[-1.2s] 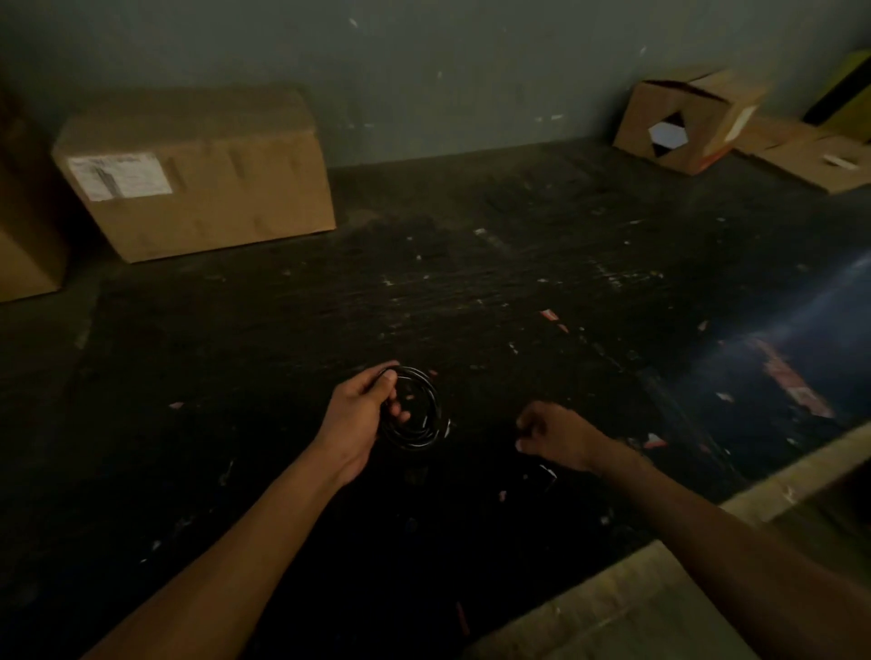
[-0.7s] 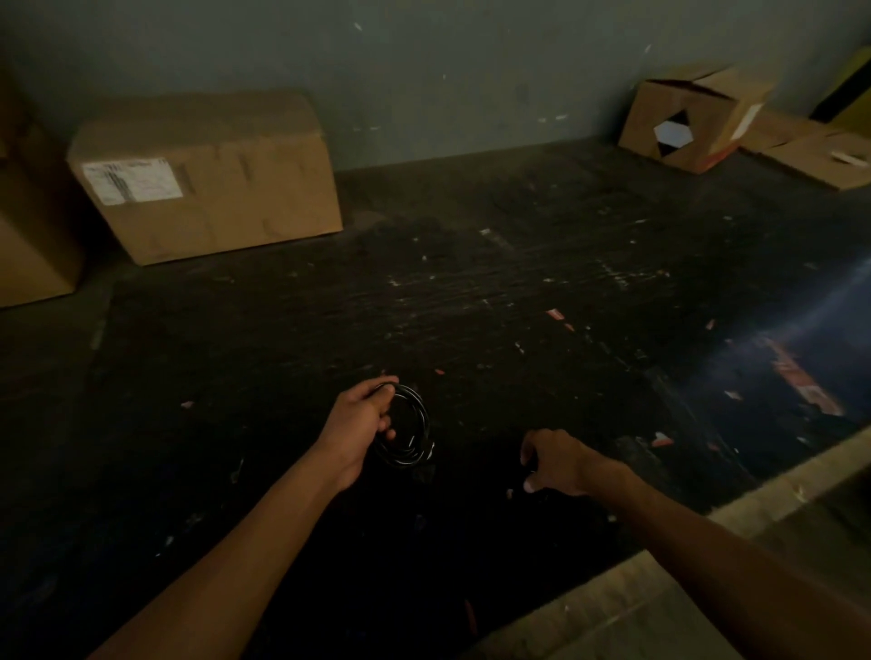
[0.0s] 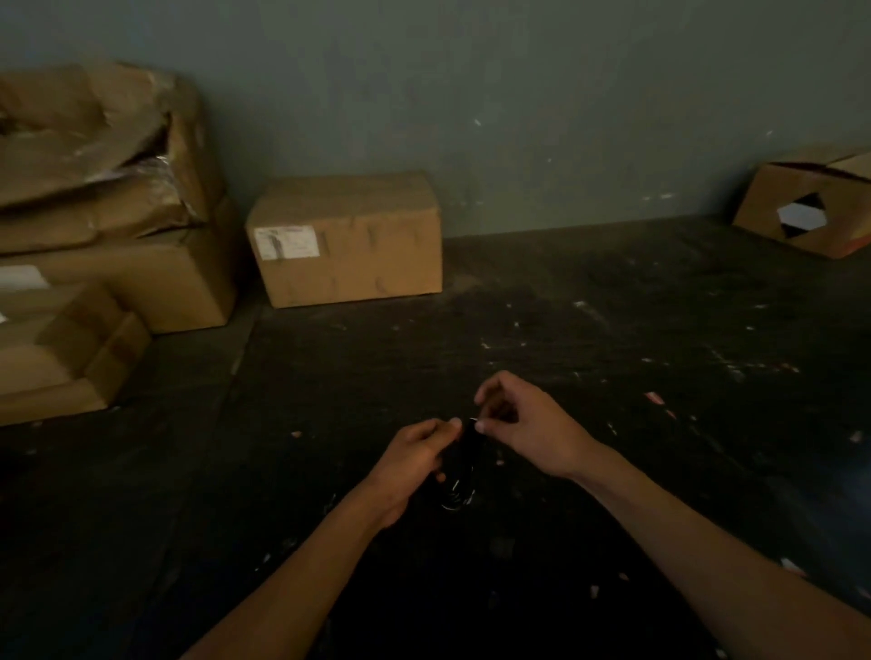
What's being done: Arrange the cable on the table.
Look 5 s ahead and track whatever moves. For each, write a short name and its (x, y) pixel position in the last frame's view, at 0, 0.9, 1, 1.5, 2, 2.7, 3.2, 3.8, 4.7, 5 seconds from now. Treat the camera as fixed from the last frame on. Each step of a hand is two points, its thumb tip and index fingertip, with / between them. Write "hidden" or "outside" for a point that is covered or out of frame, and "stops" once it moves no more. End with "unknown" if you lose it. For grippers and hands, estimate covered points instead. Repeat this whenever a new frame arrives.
coiled black cable: (460, 465) (465, 458) (464, 461) (434, 442) (444, 435) (452, 432) (457, 438) (439, 430) (443, 479) (441, 465)
small black cable tie: (479, 419) (453, 407) (454, 410) hidden hidden hidden hidden hidden hidden hidden
left hand: (459, 421)/(471, 437) (447, 409)/(460, 418) (450, 412)/(461, 421) (416, 399)/(435, 409) (440, 394)/(451, 412) (447, 414)/(452, 395) (441, 423)/(444, 385) (434, 433)/(425, 404) (449, 457)/(439, 428) (440, 448)/(426, 420)
right hand: (477, 423)/(474, 403) (461, 426)/(448, 413) (462, 427)/(451, 413) (453, 426)/(446, 424) (445, 436)/(444, 427) (452, 439)/(443, 444) (453, 438)/(439, 433) (447, 432)/(441, 415) (459, 448)/(450, 426) (469, 432)/(460, 423)

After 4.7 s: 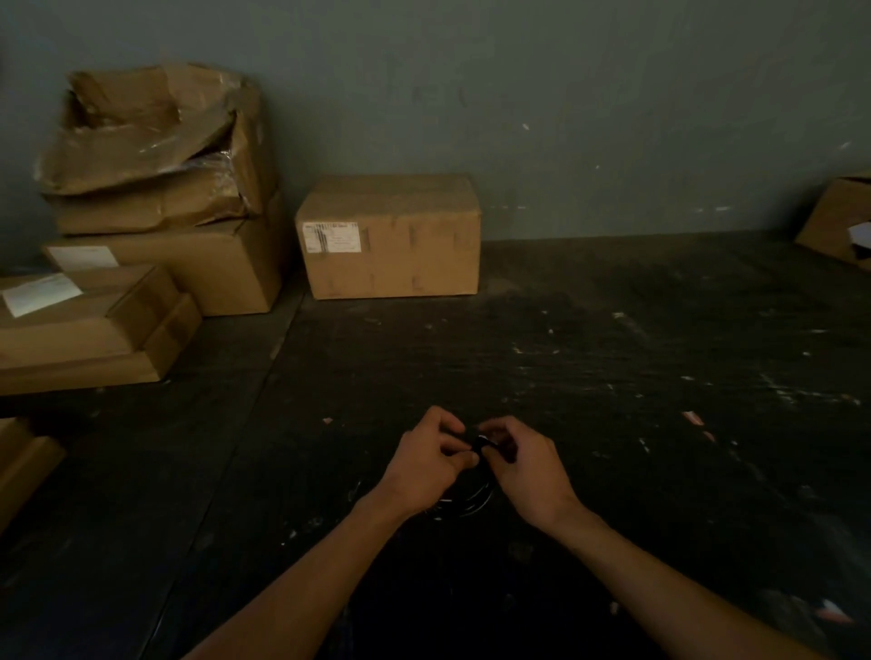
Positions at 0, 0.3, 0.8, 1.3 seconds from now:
coiled black cable: (465, 476) (464, 462) (458, 457) (451, 452)
left hand: (474, 454)/(466, 425) (465, 445)/(453, 417) (434, 463)/(429, 441) (434, 453)/(427, 428)
right hand: (484, 447)/(476, 424) (494, 433)/(486, 422) (496, 451)/(488, 438) (485, 466)/(483, 438)

